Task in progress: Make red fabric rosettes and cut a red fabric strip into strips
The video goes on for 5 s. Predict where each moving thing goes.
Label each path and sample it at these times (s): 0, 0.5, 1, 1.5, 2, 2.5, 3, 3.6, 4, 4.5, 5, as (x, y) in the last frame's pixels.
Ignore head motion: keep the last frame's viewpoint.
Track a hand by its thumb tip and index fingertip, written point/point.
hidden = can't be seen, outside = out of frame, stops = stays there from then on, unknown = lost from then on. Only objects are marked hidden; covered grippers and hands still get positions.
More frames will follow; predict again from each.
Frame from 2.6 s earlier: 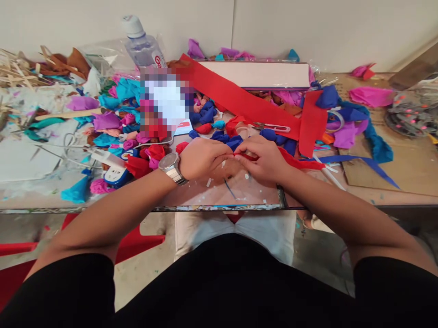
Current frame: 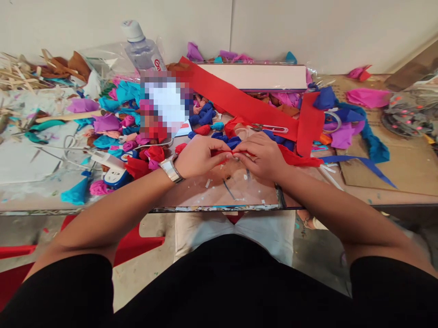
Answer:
small red fabric strip twisted into a rosette: (231, 153) (236, 152) (232, 154) (233, 155) (234, 155) (232, 155) (224, 164) (223, 167) (224, 166) (235, 152) (235, 153)
left hand: (232, 154)/(230, 156) (231, 153)/(231, 151) (231, 155)/(230, 155) (231, 157)/(229, 160) (232, 157)/(230, 164) (232, 157)/(227, 164) (235, 158)/(231, 166) (236, 154)/(231, 172) (236, 157)/(231, 163) (233, 152)/(232, 153) (234, 153)/(230, 154)

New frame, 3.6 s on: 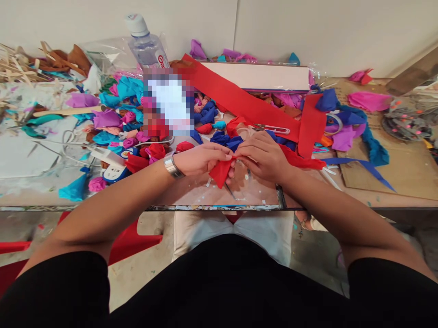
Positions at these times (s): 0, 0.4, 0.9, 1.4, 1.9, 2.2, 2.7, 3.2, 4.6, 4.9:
small red fabric strip twisted into a rosette: (225, 167) (226, 165) (237, 151) (237, 153) (236, 153) (232, 154) (233, 156) (230, 159) (235, 152) (237, 154)
left hand: (239, 154)/(233, 171) (239, 157)/(233, 163) (235, 152)/(234, 153) (236, 152)/(232, 153) (237, 153)/(233, 158) (237, 156)/(232, 165) (238, 163)/(232, 168) (239, 157)/(233, 164) (234, 154)/(233, 155) (233, 155)/(232, 155)

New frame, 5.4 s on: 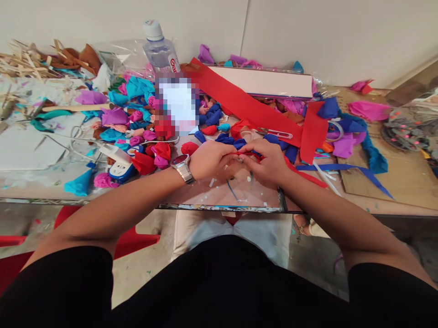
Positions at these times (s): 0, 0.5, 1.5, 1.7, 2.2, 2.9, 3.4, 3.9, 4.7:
small red fabric strip twisted into a rosette: (243, 155) (243, 157) (250, 153) (249, 153) (249, 156) (248, 152) (251, 153) (246, 158) (252, 156)
left hand: (237, 156)/(233, 161) (245, 159)/(240, 168) (238, 152)/(240, 150) (239, 153)/(240, 150) (239, 154)/(239, 153) (238, 154)/(238, 151) (245, 153)/(240, 163) (248, 155)/(236, 164) (241, 157)/(238, 155)

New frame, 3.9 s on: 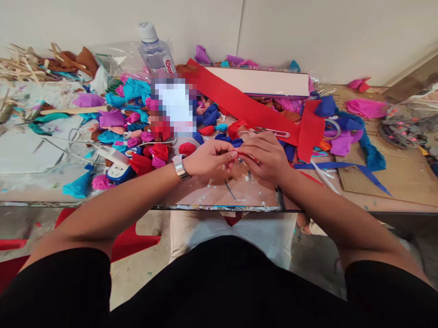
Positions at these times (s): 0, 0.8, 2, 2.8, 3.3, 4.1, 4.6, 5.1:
small red fabric strip twisted into a rosette: (243, 158) (248, 155) (252, 155) (250, 155) (250, 157) (254, 155) stops
left hand: (244, 155)/(233, 164) (237, 156)/(235, 155) (240, 152)/(232, 162) (242, 154)/(235, 161) (242, 154)/(236, 163) (242, 151)/(237, 158) (240, 155)/(236, 154) (233, 156)/(238, 156)

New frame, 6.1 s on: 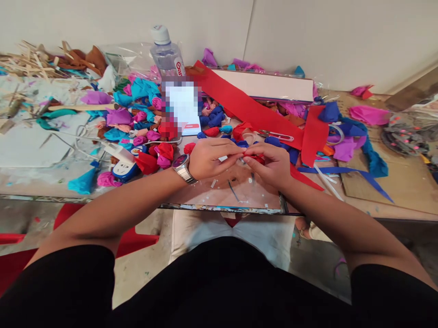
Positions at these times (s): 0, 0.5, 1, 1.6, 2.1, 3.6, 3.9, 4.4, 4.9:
left hand: (240, 157)/(248, 154) (239, 154)/(244, 152) (242, 155)/(243, 154) (246, 157)/(247, 156) (246, 158)/(249, 155) (248, 167)/(258, 140) (247, 163)/(258, 144) (247, 157)/(247, 155) (244, 153)/(242, 153)
right hand: (244, 158)/(242, 156) (243, 157)/(244, 153) (244, 156)/(246, 156) (246, 156)/(249, 157) (247, 156)/(250, 157) (254, 147)/(257, 148) (254, 150)/(256, 151) (245, 156)/(249, 157) (243, 157)/(245, 155)

